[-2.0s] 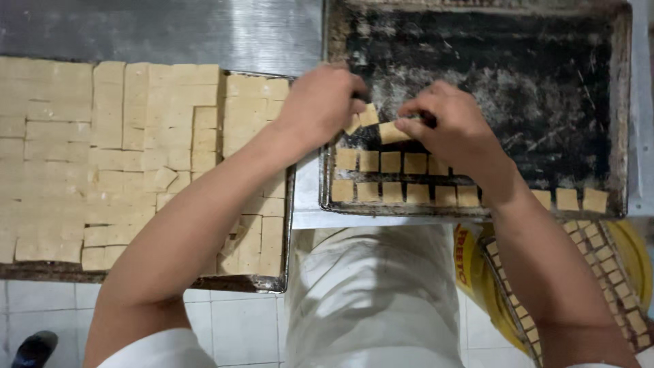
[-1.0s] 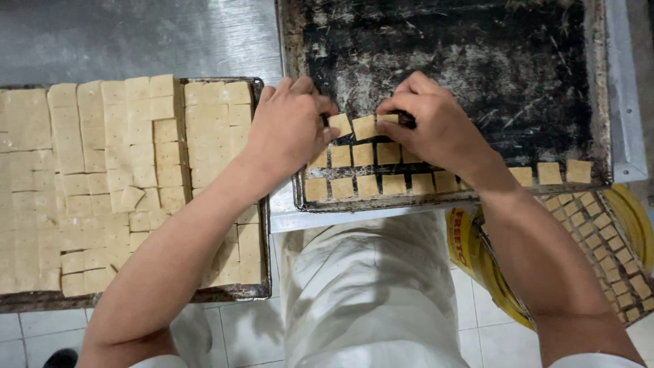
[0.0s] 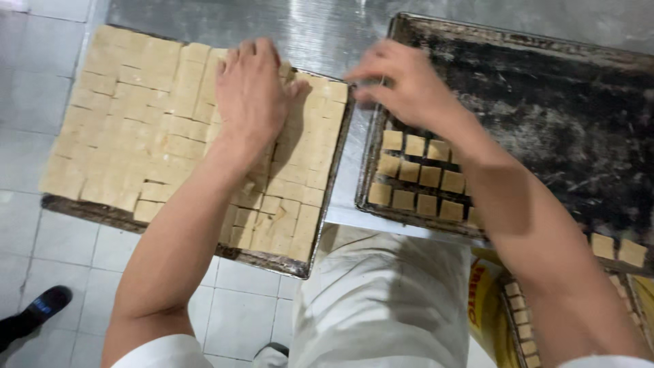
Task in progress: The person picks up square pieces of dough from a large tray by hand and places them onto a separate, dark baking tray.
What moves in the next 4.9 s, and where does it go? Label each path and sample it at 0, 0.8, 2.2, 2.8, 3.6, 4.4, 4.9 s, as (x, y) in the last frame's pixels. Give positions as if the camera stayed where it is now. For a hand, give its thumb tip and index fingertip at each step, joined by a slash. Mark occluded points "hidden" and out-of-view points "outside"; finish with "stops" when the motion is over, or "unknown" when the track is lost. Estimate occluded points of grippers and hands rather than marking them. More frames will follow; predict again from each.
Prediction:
square dough piece: hidden (263, 67) (484, 164) stops
square dough piece: hidden (279, 69) (509, 172) stops
square dough piece: hidden hidden hidden hidden hidden (256, 144) (384, 78)
square dough piece: hidden hidden hidden (256, 128) (259, 132) (308, 104) (457, 102)
square dough piece: hidden hidden hidden hidden hidden (293, 88) (454, 83)
left hand: (306, 85)/(279, 63) (271, 71)/(268, 76) (448, 126)/(439, 112) (260, 162)/(239, 155) (261, 155)/(246, 155) (248, 150)/(249, 152) (366, 86)/(364, 79)
right hand: (355, 97)/(351, 83) (290, 67)/(289, 68) (518, 131)/(524, 131) (260, 137)/(254, 126) (265, 130)/(261, 124) (306, 84)/(303, 86) (470, 89)/(468, 90)

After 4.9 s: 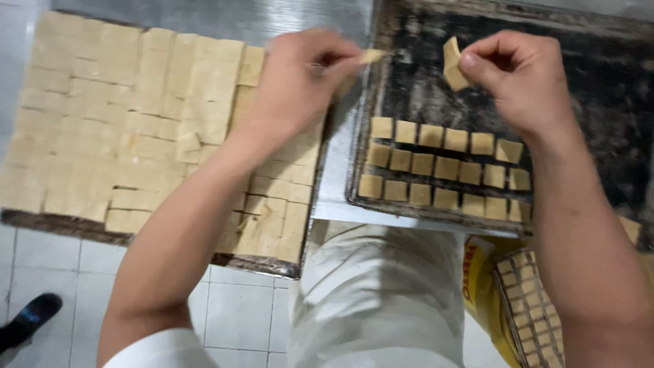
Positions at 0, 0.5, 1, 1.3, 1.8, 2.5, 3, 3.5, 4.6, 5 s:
square dough piece: (353, 61) (403, 90) (401, 93) (400, 95) stops
square dough piece: (372, 55) (425, 96) (423, 99) (422, 101) stops
square dough piece: (456, 76) (447, 98) (452, 106) (451, 108) (446, 111) stops
square dough piece: (452, 53) (467, 94) (473, 99) (471, 111) hidden hidden (472, 117) stops
square dough piece: hidden hidden hidden hidden hidden (262, 43) (416, 74) (401, 68) (402, 73) (402, 73)
square dough piece: hidden hidden hidden hidden hidden (272, 39) (435, 76) (422, 71) (424, 78) (424, 78)
left hand: (353, 65)/(349, 57) (405, 98)/(411, 64) (429, 106)/(429, 74) (451, 120)/(447, 94) (299, 59)/(275, 55) (277, 33)/(270, 37) (423, 63)/(418, 48) (397, 71)/(402, 49) (253, 162)/(236, 152) (249, 156)/(243, 154)
right hand: (471, 59)/(468, 61) (435, 106)/(439, 82) (470, 106)/(466, 75) (475, 123)/(478, 97) (406, 92)/(402, 70) (418, 82)/(418, 64) (452, 74)/(455, 51) (420, 79)/(424, 58) (255, 128)/(245, 115) (253, 125)/(248, 118)

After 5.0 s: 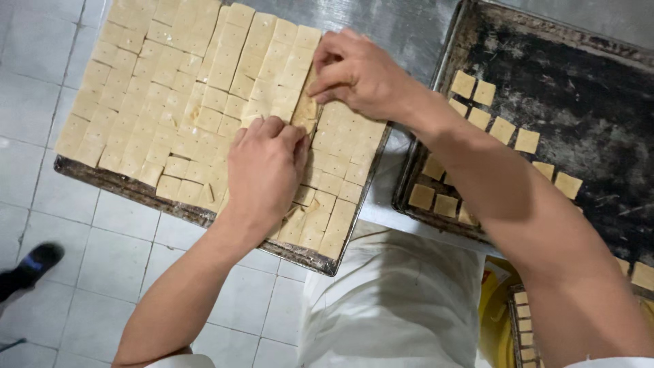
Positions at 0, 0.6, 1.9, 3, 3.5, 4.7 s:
square dough piece: hidden (433, 88) (512, 99) (498, 87) stops
square dough piece: hidden (446, 86) (519, 96) stops
square dough piece: (308, 105) (483, 43) (561, 113) (559, 107) (542, 101) (542, 101)
square dough piece: hidden (495, 59) hidden hidden (554, 110) (566, 111)
left hand: (306, 137)/(299, 134) (466, 92)/(459, 85) (544, 117)/(558, 89) (365, 33)/(346, 23) (464, 30)/(463, 25) (565, 126)/(572, 107)
right hand: (313, 106)/(309, 98) (531, 51)/(531, 46) (587, 128)/(601, 104) (557, 113)/(571, 78) (578, 119)/(596, 84) (595, 156)/(607, 128)

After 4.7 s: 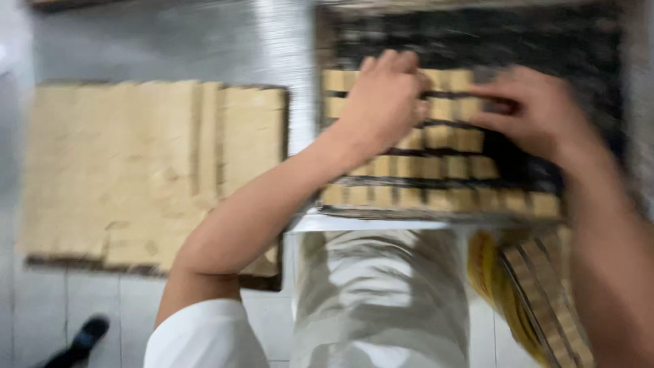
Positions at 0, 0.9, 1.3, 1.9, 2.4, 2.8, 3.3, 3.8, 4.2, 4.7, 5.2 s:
square dough piece: (439, 108) (459, 107) stops
square dough piece: (469, 108) (485, 106) stops
square dough piece: hidden hidden hidden hidden (277, 95) (356, 58) (353, 49) stops
square dough piece: hidden hidden hidden (158, 178) (294, 88) (376, 50) (373, 49) (376, 50) stops
square dough piece: hidden hidden hidden (170, 158) (337, 24) (410, 44) (411, 43) (411, 42) (397, 45) (407, 51) (407, 51)
square dough piece: hidden hidden hidden hidden (353, 40) (428, 46) (430, 45) (432, 43) (425, 45) (430, 45) (429, 50)
left hand: (420, 108)/(418, 91) (168, 176)/(151, 170) (164, 185)/(153, 178) (154, 187)/(152, 184) (276, 91)/(274, 89) (366, 36)/(364, 40) (351, 49)/(349, 36) (405, 52)/(410, 24) (395, 59)/(396, 23) (224, 87)/(188, 72) (190, 89)/(187, 89)
right hand: (472, 121)/(471, 93) (205, 142)/(197, 124) (173, 155)/(170, 145) (161, 149)/(167, 142) (345, 25)/(347, 23) (421, 32)/(423, 24) (379, 61)/(379, 37) (429, 59)/(431, 27) (426, 59)/(427, 28) (430, 51)/(437, 20) (433, 45)/(438, 21)

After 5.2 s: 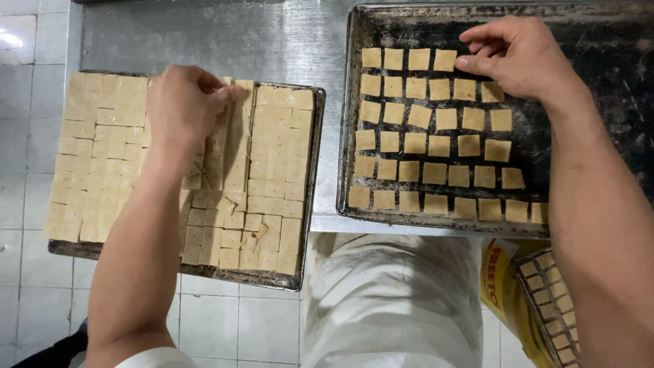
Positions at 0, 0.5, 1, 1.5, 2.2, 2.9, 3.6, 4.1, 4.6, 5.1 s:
square dough piece: (220, 87) (314, 62) (402, 39) (398, 29) (388, 39) stops
square dough piece: (230, 84) (326, 61) (423, 39) (419, 31) (410, 42) stops
square dough piece: hidden hidden hidden hidden hidden (400, 93) (441, 40) (444, 38) (454, 32) (441, 46)
square dough piece: hidden hidden hidden hidden hidden (412, 92) (468, 31) (468, 37) (468, 42) (468, 42)
left hand: (222, 87)/(218, 87) (284, 29)/(269, 43) (420, 18)/(414, 12) (399, 27)/(396, 18) (237, 177)/(217, 167) (407, 94)/(393, 94) (444, 52)/(438, 30) (433, 37)/(433, 38) (460, 37)/(457, 23) (264, 47)/(272, 46)
right hand: (462, 62)/(469, 38) (463, 59)/(467, 35) (439, 43)/(440, 24) (428, 30)/(432, 16) (424, 49)/(421, 32) (463, 27)/(463, 13) (470, 48)/(477, 16) (467, 49)/(476, 18) (472, 25)/(479, 27) (446, 45)/(455, 31)

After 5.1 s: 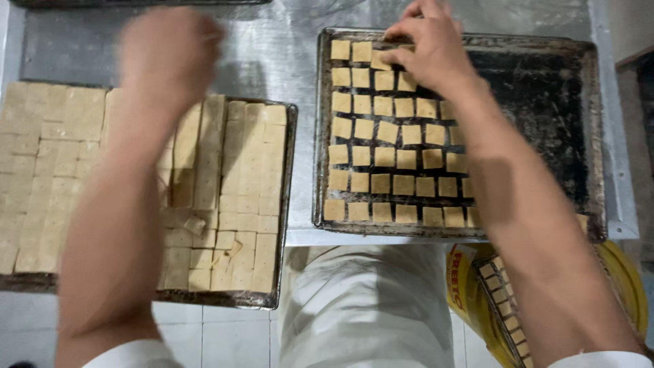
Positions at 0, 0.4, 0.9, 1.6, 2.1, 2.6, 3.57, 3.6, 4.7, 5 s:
square dough piece: hidden hidden hidden (415, 70) (415, 48) (421, 50) stops
square dough piece: hidden hidden (179, 150) (435, 72) (444, 49) (440, 52) (447, 61) (447, 62) (461, 53) (452, 48)
square dough piece: hidden hidden hidden hidden hidden hidden (414, 94) (427, 99) (451, 74) (451, 74)
left hand: (205, 52)/(214, 51) (131, 160)/(118, 155) (174, 150)/(169, 154) (429, 62)/(423, 57) (419, 60)/(422, 39) (268, 35)/(253, 32) (401, 97)/(394, 84) (414, 94)/(409, 83) (420, 52)/(427, 49) (419, 45)/(425, 39)
right hand: (383, 57)/(390, 45) (373, 49)/(373, 41) (372, 52)/(376, 46) (456, 47)/(457, 35) (443, 62)/(448, 34) (443, 71)/(455, 38) (451, 77)/(462, 51) (455, 75)/(465, 51) (464, 65)/(463, 45) (461, 49)/(473, 46)

